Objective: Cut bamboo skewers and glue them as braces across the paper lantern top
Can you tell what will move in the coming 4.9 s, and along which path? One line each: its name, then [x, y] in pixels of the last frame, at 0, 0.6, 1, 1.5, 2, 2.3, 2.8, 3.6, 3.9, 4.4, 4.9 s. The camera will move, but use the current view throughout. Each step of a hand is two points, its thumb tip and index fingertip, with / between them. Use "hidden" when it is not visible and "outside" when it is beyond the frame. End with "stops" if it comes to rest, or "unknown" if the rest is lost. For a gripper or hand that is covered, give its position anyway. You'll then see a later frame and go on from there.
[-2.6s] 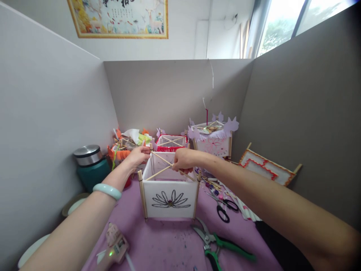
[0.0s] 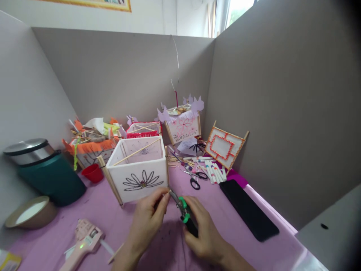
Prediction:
left hand: [170, 196]/[174, 197] [168, 200]/[173, 201] [168, 200]/[171, 206] [169, 202]/[170, 211] [167, 201]/[170, 201] [167, 201]/[172, 202] [168, 201]/[172, 203] [168, 201]/[171, 210] [169, 201]/[170, 211] [169, 200]/[172, 205] [167, 199]/[171, 197]
right hand: [188, 231]/[179, 201] [188, 234]/[179, 201] [185, 231]/[178, 202] [188, 234]/[178, 205] [187, 233]/[178, 204] [188, 234]/[178, 201] [189, 236]/[177, 205] [188, 233]/[177, 200] [188, 233]/[177, 200] [186, 229]/[178, 210] [189, 231]/[179, 202]

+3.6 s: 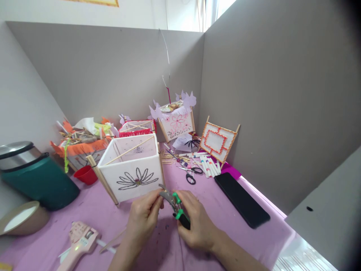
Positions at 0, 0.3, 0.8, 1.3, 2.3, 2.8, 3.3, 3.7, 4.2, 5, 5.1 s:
bamboo skewer: [133, 224] [132, 223] [133, 221] [132, 220] [132, 220] [131, 220] [114, 226] [130, 220] [138, 210] [145, 196] [143, 200]
green-handled pruning shears: [178, 208] [177, 207] [178, 205] [179, 207] [179, 207] [179, 209] [180, 220] [173, 212] stops
pink hot glue gun: [82, 242] [82, 242] [82, 242] [82, 242] [82, 242] [82, 242] [82, 242] [82, 242] [80, 244] [44, 255] [48, 249]
left hand: [162, 197]/[165, 205] [163, 196]/[165, 206] [163, 195]/[167, 200] [160, 195]/[165, 192] [158, 192]/[163, 195] [159, 194]/[164, 196] [131, 193]/[137, 189] [108, 200]/[117, 192] [73, 257]/[71, 241] [49, 261]/[67, 236] [52, 256]/[70, 233]
right hand: [183, 226]/[172, 195] [183, 226]/[172, 194] [182, 223]/[172, 204] [184, 224]/[174, 196] [182, 222]/[173, 196] [182, 223]/[172, 198] [174, 216]/[176, 199] [138, 232]/[138, 233] [142, 222]/[145, 233] [154, 213]/[145, 209] [153, 216]/[145, 215]

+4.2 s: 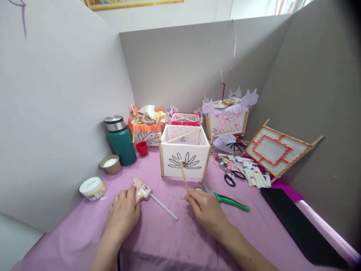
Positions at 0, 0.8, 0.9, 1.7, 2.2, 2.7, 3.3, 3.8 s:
bamboo skewer: [186, 185] [192, 176] [190, 179] [184, 182] stops
pink hot glue gun: [138, 193] [133, 186] [135, 184] [138, 182] [138, 183] stops
left hand: [137, 198]/[135, 188] [141, 190]/[145, 181] [142, 188]/[147, 180] [147, 185]/[153, 195] [149, 186]/[154, 198] [150, 186]/[156, 198] [149, 188]/[152, 197] [152, 190]/[155, 200]
right hand: [189, 195]/[189, 205] [199, 193]/[192, 187] [199, 195]/[191, 191] [197, 199]/[187, 191] [197, 199]/[187, 190] [197, 199]/[187, 188] [197, 197]/[189, 193] [197, 196]/[189, 189]

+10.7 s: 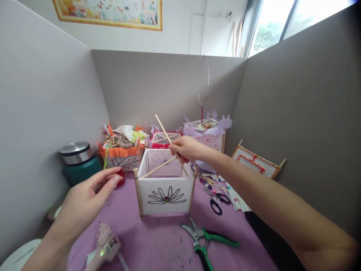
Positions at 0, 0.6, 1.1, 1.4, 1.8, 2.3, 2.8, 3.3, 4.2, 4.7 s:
bamboo skewer: [172, 145] [170, 154] [168, 159] [167, 160] [168, 162] stops
right hand: [169, 148]/[174, 156] [169, 155]/[171, 163] [169, 160]/[173, 166] [168, 163]/[175, 167] [169, 164]/[176, 169] [168, 165]/[177, 166] [164, 165]/[175, 165] [160, 159]/[164, 159] [162, 159]/[161, 158] [158, 159]/[162, 156]

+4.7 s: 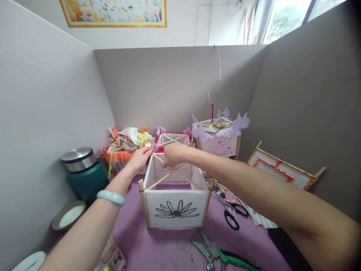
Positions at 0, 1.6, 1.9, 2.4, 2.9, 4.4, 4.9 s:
left hand: [155, 150]/[156, 153] [156, 156]/[155, 149] [155, 154]/[154, 152] [153, 149]/[154, 149] [155, 150]/[156, 150] [187, 142]/[183, 141] [187, 149]/[184, 145]
right hand: [164, 166]/[169, 162] [210, 204]/[207, 199] [207, 200]/[206, 202] [208, 201]/[206, 202] [208, 202]/[205, 200] [209, 195]/[206, 196] [207, 197]/[205, 195]

